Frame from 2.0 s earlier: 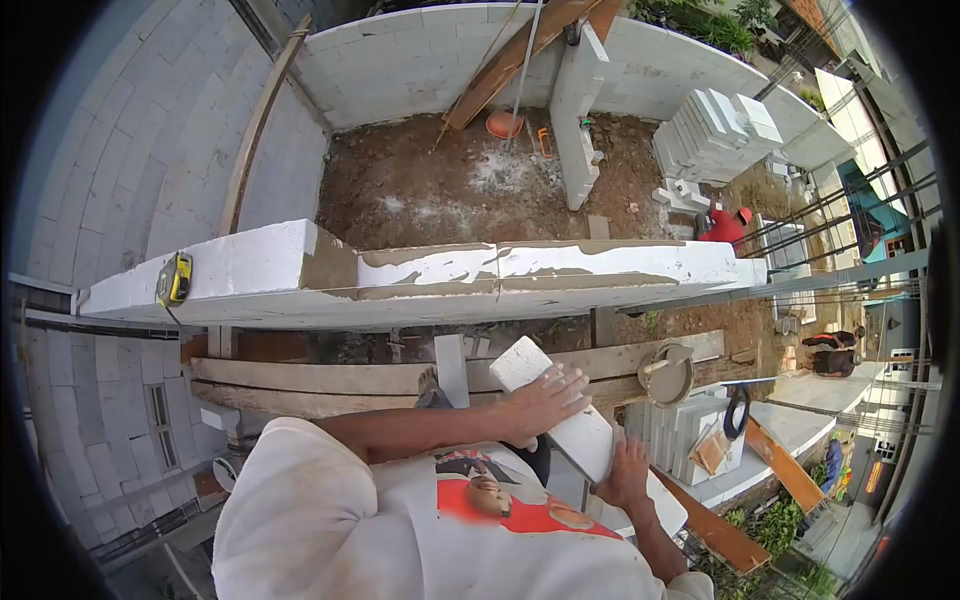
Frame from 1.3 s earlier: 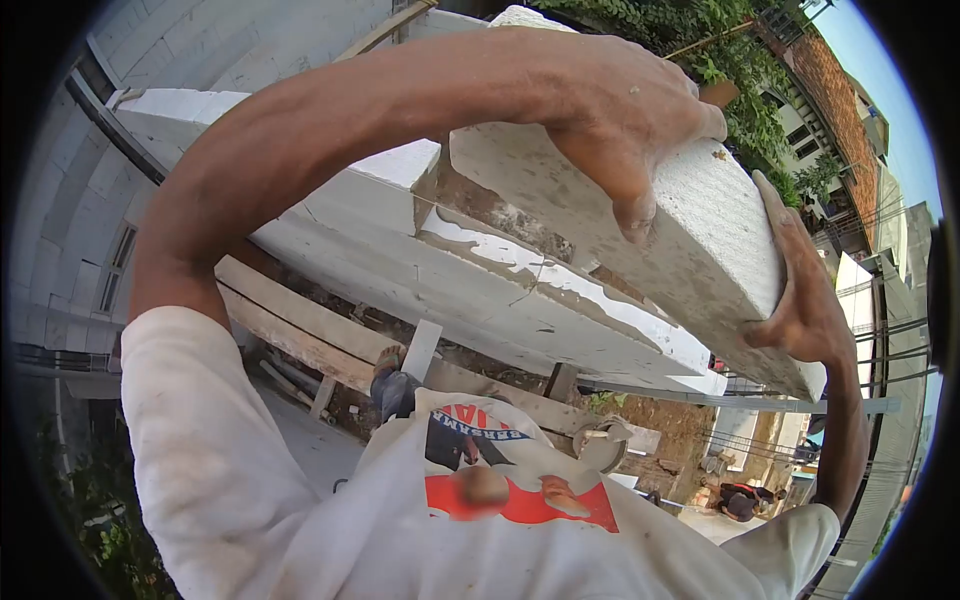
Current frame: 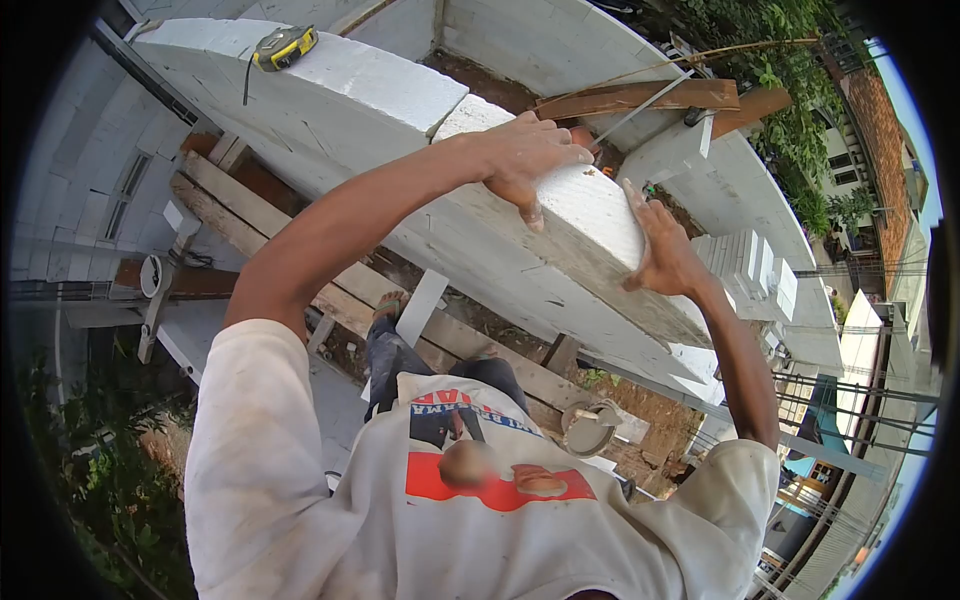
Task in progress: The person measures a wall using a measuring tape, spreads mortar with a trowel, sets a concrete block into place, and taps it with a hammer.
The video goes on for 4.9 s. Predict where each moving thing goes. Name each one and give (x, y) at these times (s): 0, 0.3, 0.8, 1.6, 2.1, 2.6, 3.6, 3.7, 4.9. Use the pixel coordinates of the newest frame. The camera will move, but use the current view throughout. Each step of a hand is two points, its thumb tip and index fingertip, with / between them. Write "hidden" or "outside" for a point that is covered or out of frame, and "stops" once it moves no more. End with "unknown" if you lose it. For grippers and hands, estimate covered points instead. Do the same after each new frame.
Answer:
large white concrete block: (588, 237) (581, 223) stops
left hand: (526, 226)/(586, 159) (521, 220)/(585, 157) (518, 216)/(587, 158) (415, 272)/(430, 231) (301, 284)/(301, 268) (180, 118)/(180, 116) (248, 325)/(251, 329) (239, 292)/(243, 296) (150, 29)/(160, 20)
right hand: (630, 286)/(631, 183) (625, 283)/(627, 185) (621, 282)/(628, 185) (483, 122)/(523, 32) (227, 82)/(234, 67) (485, 377)/(493, 385) (299, 233)/(325, 204) (286, 225)/(304, 206) (254, 208)/(259, 215)

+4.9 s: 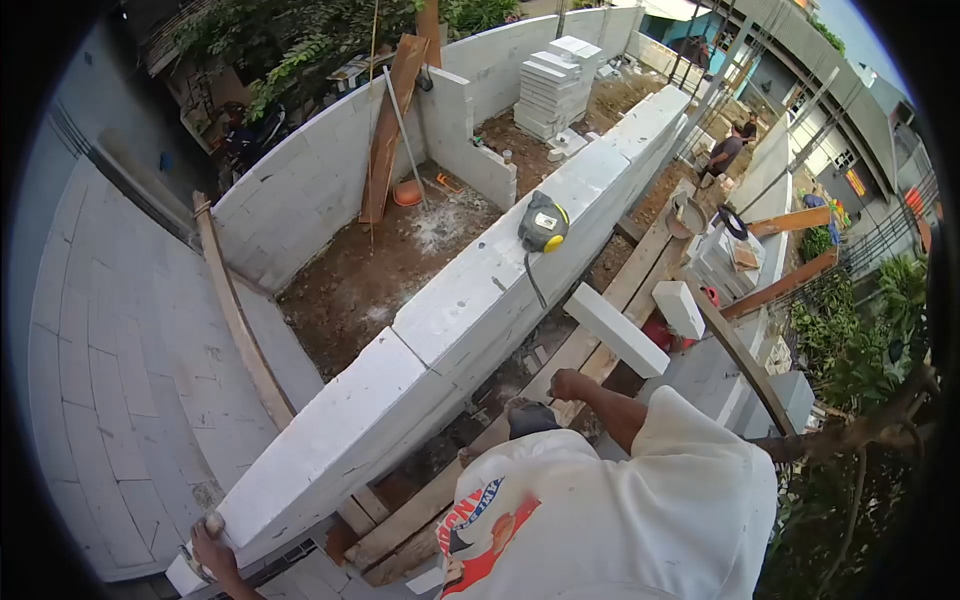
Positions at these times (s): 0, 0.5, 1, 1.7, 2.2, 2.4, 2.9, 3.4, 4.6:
large white concrete block: (642, 132) (642, 132) (642, 132) (642, 132) (642, 132) (642, 132) (642, 132) (627, 148) (636, 138)
wooden-handled claw hammer: (206, 540) (270, 505) (568, 298) (682, 408) (709, 387) (723, 356) (753, 240) (693, 131) (727, 141)

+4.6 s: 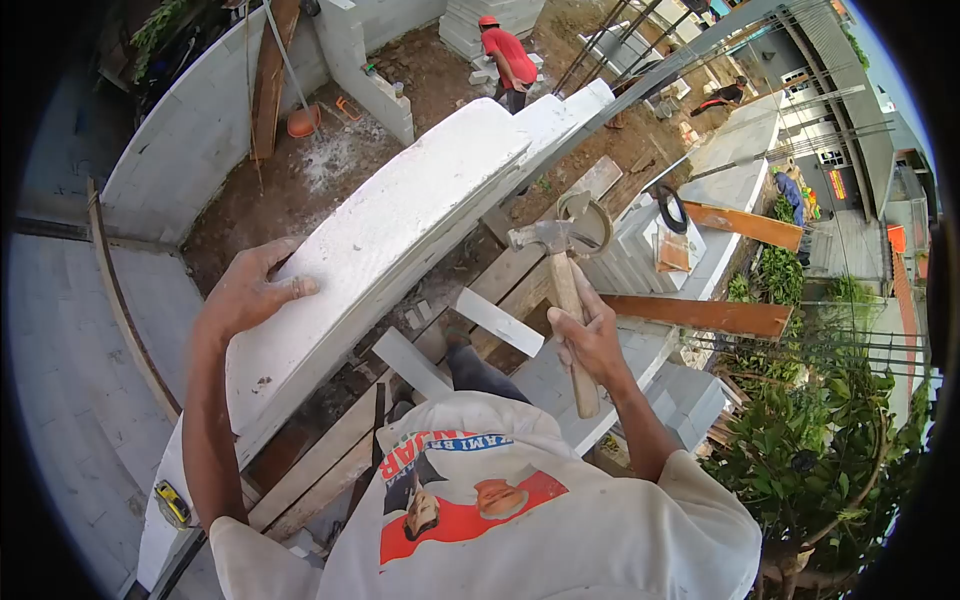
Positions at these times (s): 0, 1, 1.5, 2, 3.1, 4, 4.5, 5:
large white concrete block: (367, 240) (390, 227) (391, 226) (418, 228) (371, 261) (347, 252) stops
wooden-handled claw hammer: (567, 300) (581, 173) (572, 185) (623, 203) (491, 175) (395, 189) stops
left hand: (321, 293)/(311, 249) (393, 238)/(381, 199) (389, 237)/(381, 202) (384, 240)/(380, 187) (358, 241)/(350, 192) (402, 434)/(391, 414) (455, 361)/(440, 356) (447, 352)/(438, 341)
right hand: (554, 311)/(564, 265) (574, 165)/(570, 138) (574, 163)/(571, 137) (610, 193)/(611, 175) (531, 192)/(470, 169) (515, 397)/(511, 393) (555, 403)/(559, 405) (561, 388)/(570, 395)

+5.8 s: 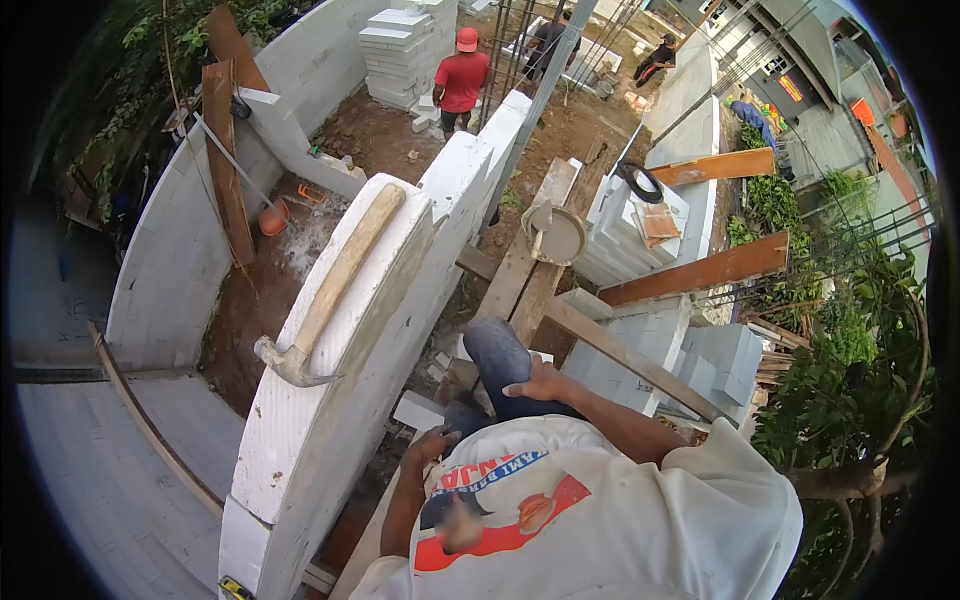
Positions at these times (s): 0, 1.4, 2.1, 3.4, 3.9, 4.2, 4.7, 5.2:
mortar trowel: (540, 226) (549, 217) (559, 226) (556, 218) (555, 218) (510, 172) (558, 223) (557, 222)
left hand: (461, 434)/(454, 431) (516, 345)/(488, 340) (508, 342)/(488, 346) stops
right hand: (505, 393)/(537, 354) (543, 233)/(549, 235) (562, 241)/(563, 249) (561, 238)/(564, 237) (558, 235)/(558, 242) (522, 196)/(524, 189) (561, 244)/(564, 245) (567, 243)/(570, 248)

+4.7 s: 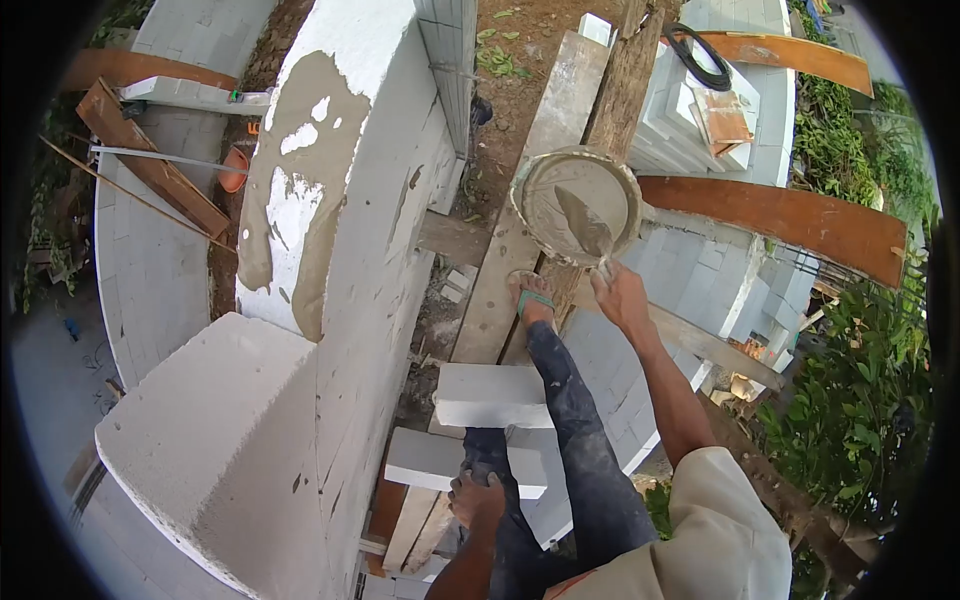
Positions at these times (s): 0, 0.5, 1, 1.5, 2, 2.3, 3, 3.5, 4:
mortar trowel: (588, 229) (586, 233) outside outside (604, 114) (612, 213) (445, 165) (518, 227) (590, 217)
right hand: (593, 278)/(600, 273) (606, 281)/(612, 294) (700, 97)/(668, 80) outside (635, 168)/(637, 140) (620, 253)/(627, 251) (464, 305)/(458, 259) (533, 306)/(540, 280) (592, 243)/(604, 241)

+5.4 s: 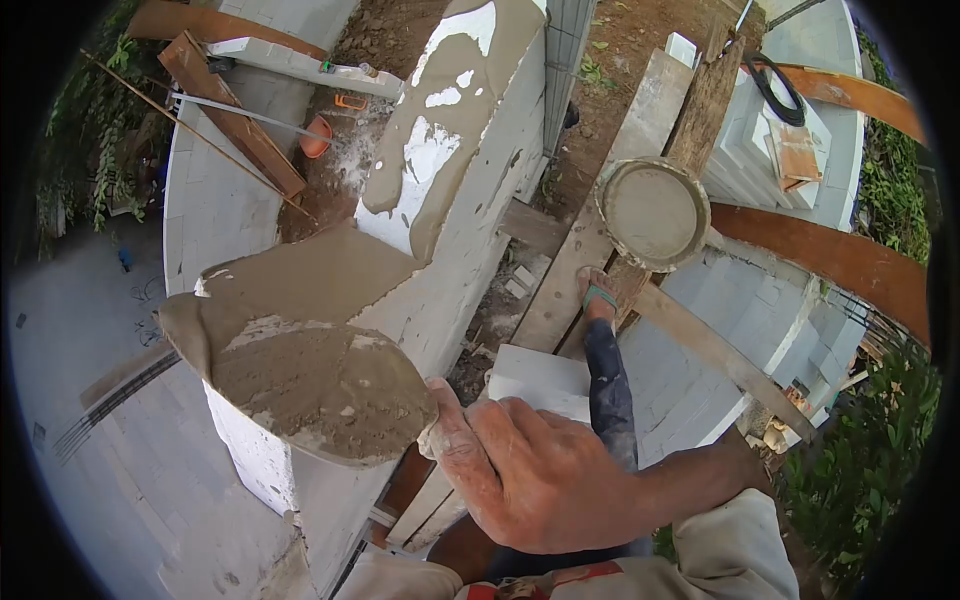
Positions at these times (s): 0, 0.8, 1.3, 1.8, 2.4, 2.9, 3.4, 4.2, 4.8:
mortar trowel: (322, 390) (643, 198) (503, 228) (520, 205) (664, 262) (677, 253) (620, 287) (610, 269) (610, 269)
left hand: (521, 452)/(500, 445) (529, 443)/(506, 435) (524, 449)/(503, 441) (522, 450)/(502, 441) (519, 448)/(502, 441) (521, 445)/(505, 437) (519, 447)/(503, 440) (512, 454)/(498, 446) (504, 462)/(489, 454)
right hand: (476, 455)/(462, 411) (631, 249)/(635, 250) (486, 275)/(497, 266) (494, 264)/(506, 258) (649, 308)/(660, 299) (676, 290)/(664, 299) (626, 323)/(637, 314) (534, 407)/(542, 364) (548, 392)/(542, 354)

